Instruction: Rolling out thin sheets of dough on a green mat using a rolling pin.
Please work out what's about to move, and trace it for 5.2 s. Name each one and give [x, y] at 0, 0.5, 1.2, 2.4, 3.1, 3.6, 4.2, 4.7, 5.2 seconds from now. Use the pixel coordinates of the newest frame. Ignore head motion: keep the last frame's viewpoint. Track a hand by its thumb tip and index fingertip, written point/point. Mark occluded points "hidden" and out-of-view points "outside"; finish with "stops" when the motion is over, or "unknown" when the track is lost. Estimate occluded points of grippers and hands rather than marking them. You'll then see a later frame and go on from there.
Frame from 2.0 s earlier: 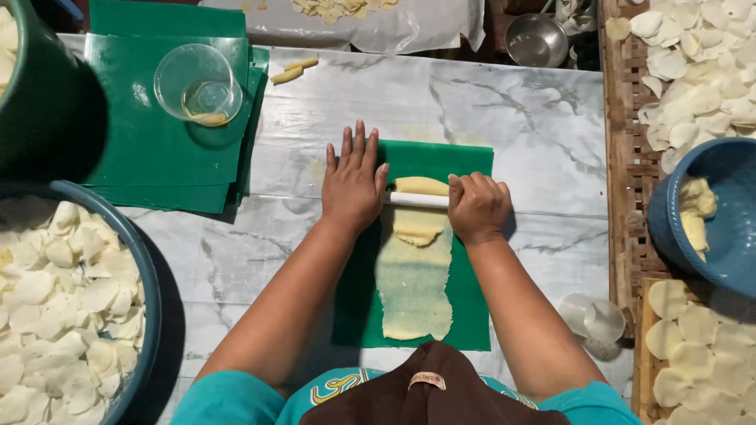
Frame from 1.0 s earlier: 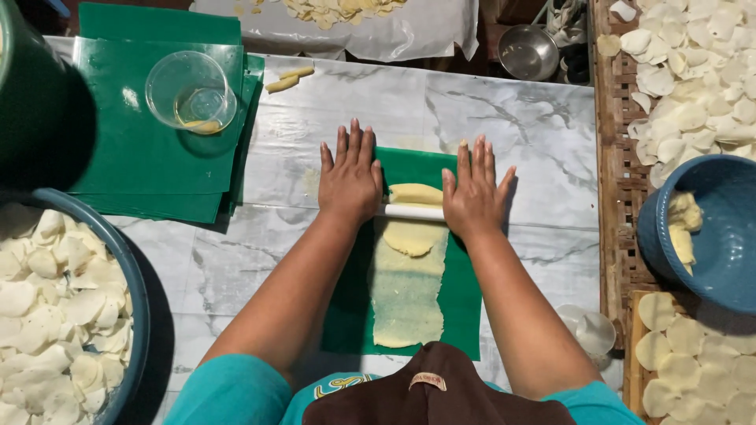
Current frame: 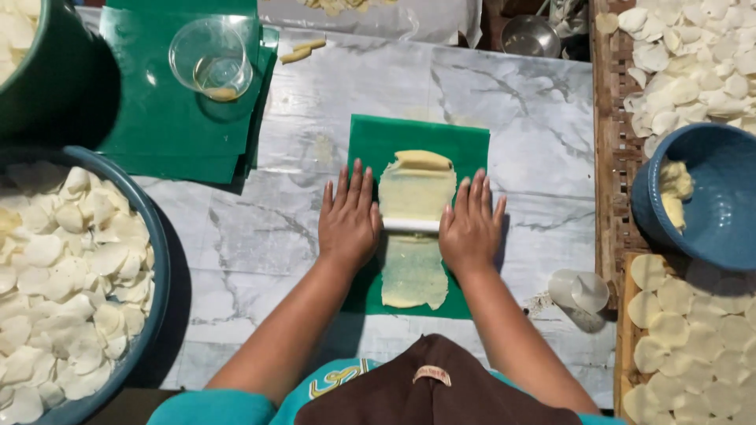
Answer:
white rolling pin: [412, 226] [409, 218] [412, 246] [406, 282] [417, 256] [420, 200] [416, 175] [424, 168] [430, 142]
left hand: [375, 207]/[371, 171] [372, 196]/[366, 159] [373, 225]/[367, 188] [367, 264]/[361, 225] [364, 257]/[375, 242] [387, 152]/[377, 120] [383, 151]/[369, 121] [404, 165]/[399, 135] [408, 134]/[410, 105]
right hand: [448, 207]/[465, 180] [446, 203]/[461, 174] [449, 224]/[461, 196] [440, 263]/[444, 234] [452, 274]/[456, 248] [447, 159]/[465, 134] [445, 158]/[470, 132] [444, 160]/[462, 126] [457, 138]/[470, 116]

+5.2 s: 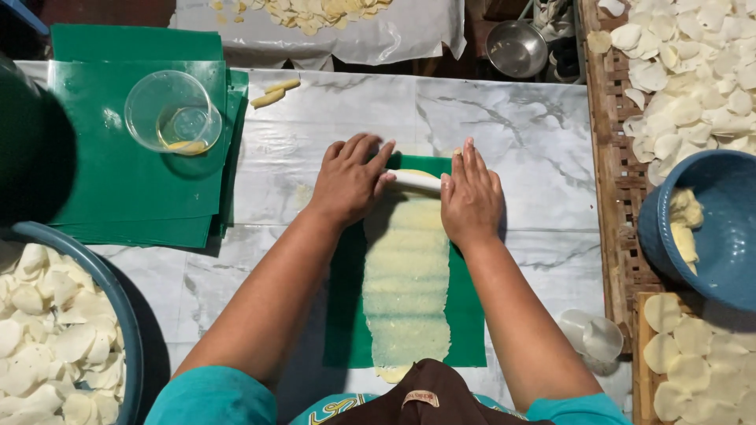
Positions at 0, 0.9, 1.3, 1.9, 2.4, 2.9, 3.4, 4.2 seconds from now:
white rolling pin: [416, 181] [413, 192] [409, 166] [406, 170] [403, 167] [406, 171] [421, 156] [421, 153]
small rolled strip of dough: [419, 172] [419, 172] [419, 172] [419, 172] [419, 172] [406, 152] [510, 85] [447, 219]
left hand: [393, 175]/[393, 145] [380, 198]/[376, 164] [382, 127]/[369, 98] [374, 139]/[363, 110] [371, 124]/[360, 89] [375, 130]/[363, 97] [376, 97]/[353, 65] [380, 154]/[374, 156]
right hand: [443, 176]/[455, 152] [431, 207]/[455, 172] [428, 140]/[456, 112] [426, 154]/[450, 129] [424, 136]/[446, 105] [408, 164]/[410, 149] [514, 81]/[519, 79] [454, 191]/[460, 157]

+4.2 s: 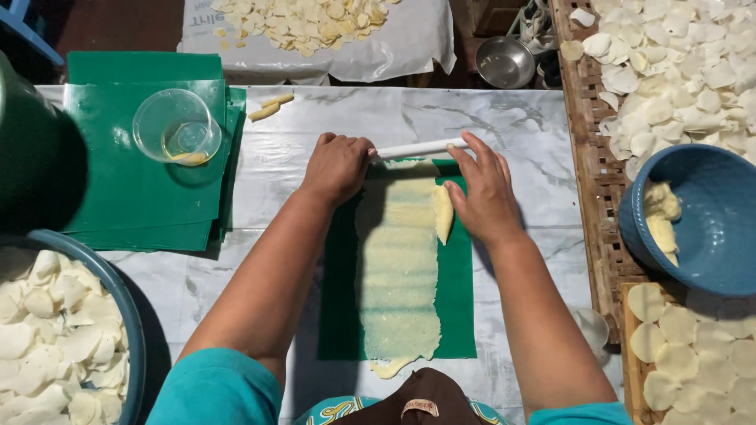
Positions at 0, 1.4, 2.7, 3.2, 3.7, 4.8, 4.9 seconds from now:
white rolling pin: [413, 149] [426, 188] [421, 222] [416, 190] [409, 165] [428, 200] [426, 205]
left hand: [374, 152]/[368, 154] [400, 169]/[390, 141] [386, 226]/[385, 197] [381, 149]/[368, 120] [374, 138]/[356, 113] [399, 153]/[374, 122] [397, 165]/[379, 132]
right hand: [448, 184]/[451, 149] [447, 172]/[465, 144] [450, 229]/[462, 196] [440, 156]/[452, 131] [430, 134]/[445, 111] [453, 163]/[465, 143] [454, 174]/[465, 152]

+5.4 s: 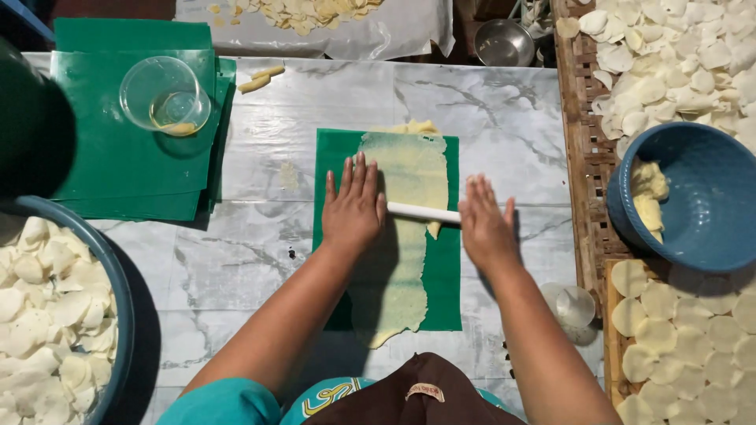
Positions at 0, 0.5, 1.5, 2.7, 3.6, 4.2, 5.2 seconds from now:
white rolling pin: [419, 213] [411, 230] [416, 268] [419, 280] [331, 256] [301, 249] [367, 237]
lump of yellow dough: [648, 213] [648, 213] [648, 213] [666, 206] [559, 228] [359, 229] [360, 224]
left hand: [384, 197]/[374, 164] [387, 213]/[380, 181] [396, 287]/[389, 250] [385, 323]/[386, 304] [338, 293]/[346, 285] [305, 293]/[297, 282] [329, 251]/[331, 229]
right hand: [459, 204]/[469, 179] [446, 222]/[460, 191] [451, 291]/[467, 259] [645, 218]/[691, 223] [561, 229]/[573, 220] [366, 227]/[370, 227] [398, 246]/[394, 224]

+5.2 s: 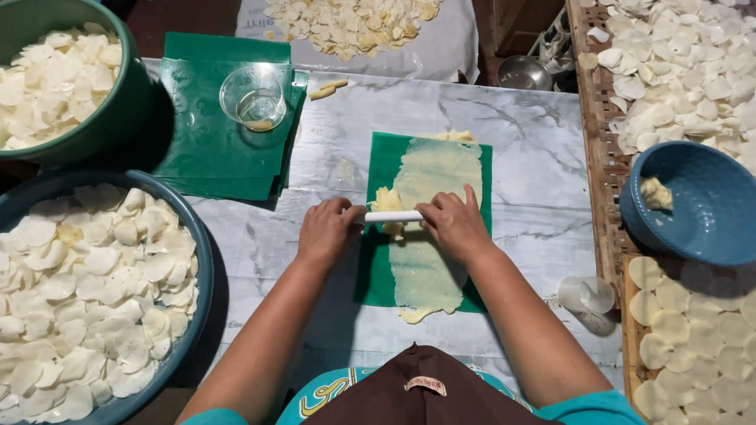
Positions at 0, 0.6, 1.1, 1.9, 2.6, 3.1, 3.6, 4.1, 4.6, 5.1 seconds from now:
white rolling pin: [395, 216] [507, 161] [496, 107] [526, 136] [479, 96] [514, 74] [434, 203] [428, 196] [499, 209] [517, 213]
green plastic mat: [425, 221] [425, 221] [421, 216] [450, 238] [458, 237] [451, 210] [455, 205] [455, 205] [455, 205] [448, 208]
thin yellow dough sheet: [433, 226] [433, 226] [431, 220] [460, 240] [467, 239] [458, 214] [462, 210] [462, 210] [462, 210] [455, 211]
lump of yellow dough: [386, 210] [386, 210] [382, 211] [413, 224] [419, 229] [412, 203] [417, 197] [417, 197] [417, 197] [406, 201]
left hand: [359, 229]/[362, 208] [362, 244]/[345, 218] [357, 238]/[354, 229] [382, 248]/[383, 247] [392, 262]/[396, 259] [386, 234]/[388, 234] [377, 205]/[366, 220] [404, 176]/[389, 155] [392, 268]/[375, 241] [388, 250]/[377, 249]
right hand: [423, 225]/[420, 205] [497, 204]/[503, 209] [483, 141]/[490, 143] [519, 177]/[529, 176] [485, 140]/[489, 139] [506, 128]/[509, 126] [472, 214]/[465, 198] [445, 181]/[460, 161] [509, 259]/[516, 245] [503, 255]/[511, 257]

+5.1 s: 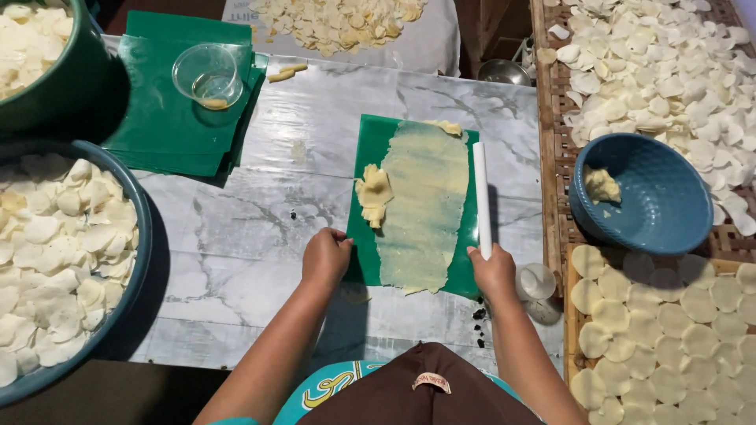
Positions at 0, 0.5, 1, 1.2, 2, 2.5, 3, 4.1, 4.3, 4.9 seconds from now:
white rolling pin: [483, 210] [484, 203] [438, 195] [394, 196] [396, 191] [397, 189] [391, 193] [379, 185] [386, 174] [380, 210]
thin yellow dough sheet: [422, 207] [420, 204] [437, 210] stops
lump of yellow dough: [373, 195] [372, 196] [388, 201] stops
left hand: [353, 242]/[343, 241] [351, 227]/[348, 231] [338, 208]/[333, 207] [352, 181]/[347, 159] [362, 194]/[369, 176] [362, 191]/[365, 183] [366, 190]/[361, 165] [354, 174]/[346, 152] [358, 144]/[350, 120] [353, 216]/[346, 186]
right hand: [468, 251]/[477, 254] [472, 246]/[480, 247] [455, 234]/[466, 220] [421, 205]/[416, 191] [419, 202]/[419, 180] [424, 196]/[421, 186] [402, 195]/[417, 173] [396, 178]/[414, 155] [401, 139]/[415, 118] [404, 219]/[416, 193]

